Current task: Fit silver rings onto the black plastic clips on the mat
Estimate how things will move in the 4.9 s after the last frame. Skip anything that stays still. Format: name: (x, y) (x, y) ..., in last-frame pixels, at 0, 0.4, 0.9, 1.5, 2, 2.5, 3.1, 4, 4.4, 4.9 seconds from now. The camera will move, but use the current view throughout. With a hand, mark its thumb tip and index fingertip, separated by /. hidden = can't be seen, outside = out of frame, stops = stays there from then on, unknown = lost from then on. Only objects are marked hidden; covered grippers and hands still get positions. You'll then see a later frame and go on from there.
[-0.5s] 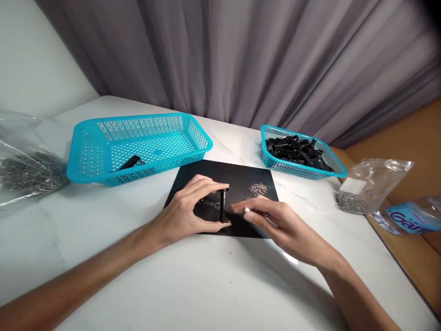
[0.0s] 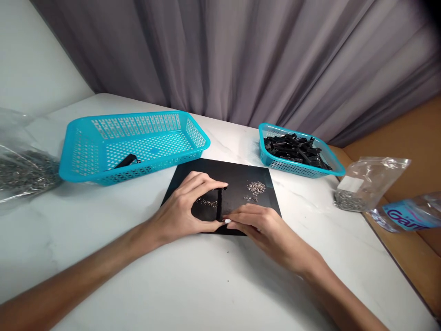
black plastic clip: (219, 205) (220, 210) (216, 199) (222, 207) (224, 209) stops
left hand: (220, 213)/(228, 187) (221, 215)/(232, 191) (221, 209)/(222, 183) (226, 223)/(227, 190) (230, 231)/(231, 192) (229, 232)/(232, 193) (233, 234)/(228, 190) (236, 229)/(230, 192) (235, 227)/(231, 191) (232, 233)/(230, 193)
right hand: (232, 227)/(222, 230) (238, 228)/(228, 240) (251, 205)/(243, 195) (245, 200)/(238, 202) (240, 200)/(239, 203) (243, 193)/(237, 197) (234, 190)/(234, 193) (239, 195)/(233, 194) (241, 199)/(229, 192) (238, 197)/(231, 198)

